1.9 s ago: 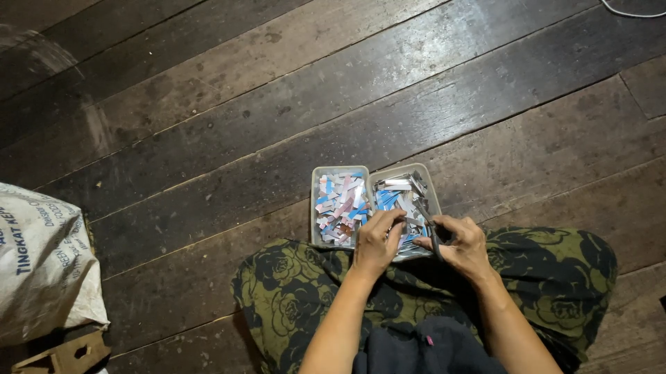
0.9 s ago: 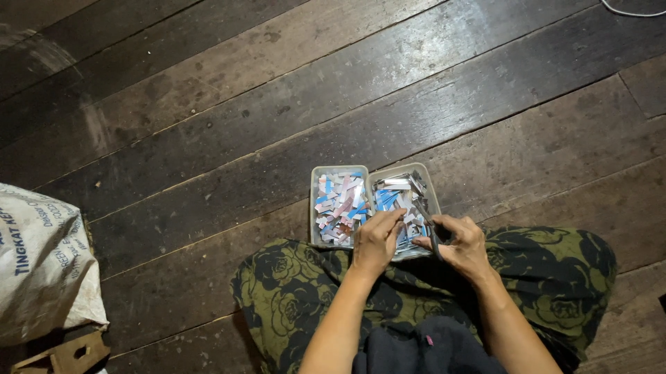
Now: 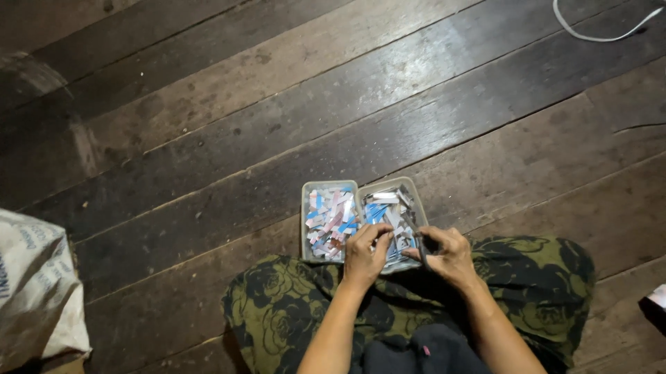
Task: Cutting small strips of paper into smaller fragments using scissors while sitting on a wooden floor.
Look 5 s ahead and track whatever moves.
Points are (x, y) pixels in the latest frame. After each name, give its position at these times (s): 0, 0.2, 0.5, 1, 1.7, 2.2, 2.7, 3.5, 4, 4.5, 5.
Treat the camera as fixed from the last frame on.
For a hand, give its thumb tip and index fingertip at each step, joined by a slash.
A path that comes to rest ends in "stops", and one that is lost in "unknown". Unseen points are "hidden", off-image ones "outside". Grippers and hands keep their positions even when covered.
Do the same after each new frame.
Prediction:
left hand: (389, 233)/(393, 229) (389, 232)/(391, 228) (387, 234)/(388, 227) (390, 237)/(390, 230) (387, 233)/(393, 228) (387, 232)/(391, 229) (388, 228)/(389, 231) (387, 229)/(387, 230) (387, 229)/(389, 230) (377, 243)/(382, 239) (415, 262)/(408, 240)
right hand: (410, 254)/(423, 234) (409, 255)/(421, 236) (408, 255)/(420, 235) (408, 256)/(420, 235) (409, 254)/(420, 234) (409, 254)/(420, 233) (408, 253)/(421, 237) (409, 253)/(421, 237) (408, 256)/(421, 237) (396, 261)/(408, 220) (407, 239)/(425, 219)

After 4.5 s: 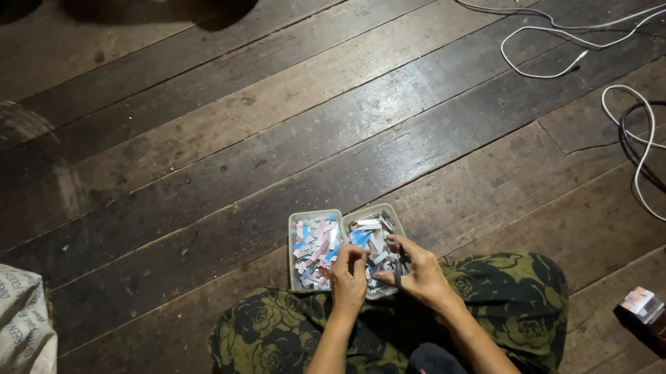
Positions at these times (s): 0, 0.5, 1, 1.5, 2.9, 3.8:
metal scissors with gray handles: (398, 260) (397, 257) (396, 244) (384, 257) stops
left hand: (360, 261)/(364, 256) (396, 276)/(388, 255) (370, 253)/(376, 248) (363, 253)/(360, 246) (371, 258)/(358, 249) (368, 259)/(358, 245)
right hand: (379, 278)/(388, 236) (388, 255)/(403, 235) (386, 256)/(396, 235) (378, 278)/(386, 253) stops

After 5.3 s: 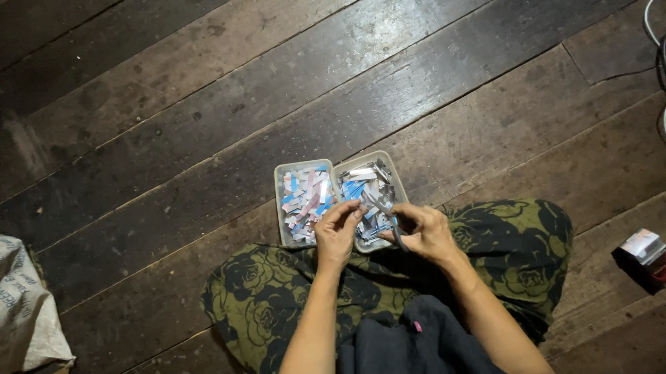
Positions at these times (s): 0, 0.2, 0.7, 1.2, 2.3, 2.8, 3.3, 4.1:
small paper strip: (363, 207) (361, 214) (362, 217) (362, 216) (360, 221) (358, 221) (322, 206) hidden
left hand: (362, 211)/(359, 203) (363, 220)/(354, 195) (368, 222)/(355, 200) (368, 223)/(354, 202) (366, 224)/(358, 208) (365, 225)/(356, 209) (320, 209)/(324, 204) (364, 226)/(370, 222)

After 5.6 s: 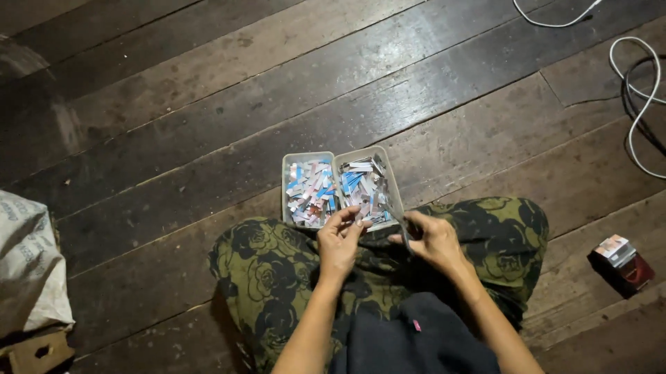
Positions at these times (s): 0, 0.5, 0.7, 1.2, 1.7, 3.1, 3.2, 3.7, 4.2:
metal scissors with gray handles: (402, 220) (383, 219) (383, 218) (381, 215) (380, 215) (385, 219) (385, 219) (386, 221) (388, 217)
left hand: (359, 223)/(359, 209) (366, 215)/(360, 198) (367, 217)/(361, 198) (370, 216)/(363, 198) (371, 213)/(360, 200) (369, 221)/(368, 196) (368, 222)/(367, 196) (368, 222)/(368, 197) (367, 212)/(356, 192)
right hand: (394, 241)/(404, 221) (380, 239)/(386, 215) (385, 237)/(384, 212) (373, 230)/(385, 211) (382, 230)/(381, 211) (381, 238)/(390, 219) (381, 238)/(391, 219) (381, 239)/(387, 220) (380, 233)/(389, 215)

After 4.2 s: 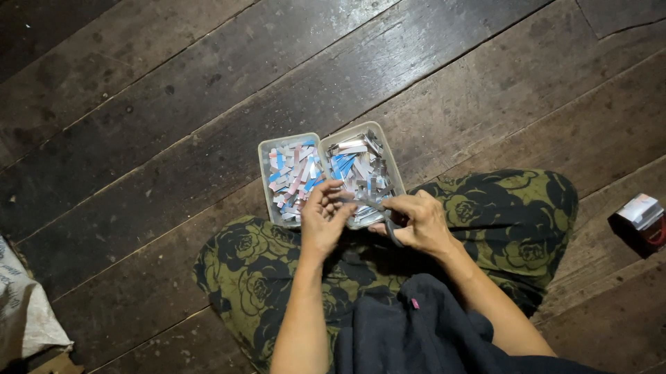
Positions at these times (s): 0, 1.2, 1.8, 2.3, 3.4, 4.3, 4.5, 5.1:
metal scissors with gray handles: (381, 209) (377, 210) (378, 211) (389, 202) (379, 214) (396, 197) stops
small paper strip: (349, 201) (356, 206) (357, 207) (359, 207) (357, 212) hidden hidden hidden
left hand: (356, 206)/(342, 183) (360, 211)/(351, 191) (362, 212)/(350, 195) (361, 210)/(346, 193) (361, 217)/(354, 195) (370, 187)/(365, 171) (368, 195)/(366, 180) (356, 195)/(361, 181)
right hand: (372, 228)/(382, 206) (369, 228)/(381, 208) (368, 228)/(380, 208) (381, 222)/(394, 200) (374, 233)/(384, 212) (382, 210)/(398, 189) stops

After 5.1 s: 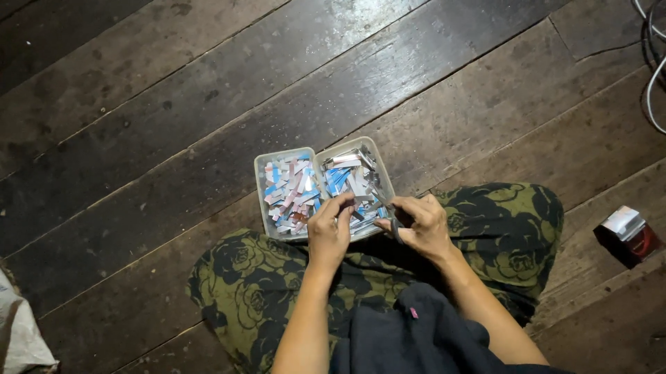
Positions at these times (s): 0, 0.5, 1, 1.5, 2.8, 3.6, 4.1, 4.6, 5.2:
metal scissors with gray handles: (389, 208) (387, 213) (382, 216) (381, 215) (373, 215) (370, 220) (381, 209) (375, 221) (372, 224)
small paper strip: (353, 206) (357, 210) (357, 215) (348, 208) (344, 212) (349, 216) (350, 213) (351, 220) (349, 224)
left hand: (350, 208)/(355, 195) (355, 217)/(358, 205) (353, 223)/(353, 210) (344, 219)/(342, 204) (346, 219)/(336, 202) (355, 219)/(336, 208) (352, 219)/(335, 208) (357, 223)/(341, 207) (355, 226)/(342, 209)
right hand: (377, 222)/(391, 204) (376, 229)/(389, 210) (376, 236)/(386, 215) (370, 234)/(383, 210) (365, 230)/(373, 210) (363, 230)/(371, 212) (374, 224)/(382, 205) (369, 237)/(377, 215) (370, 238)/(372, 218)

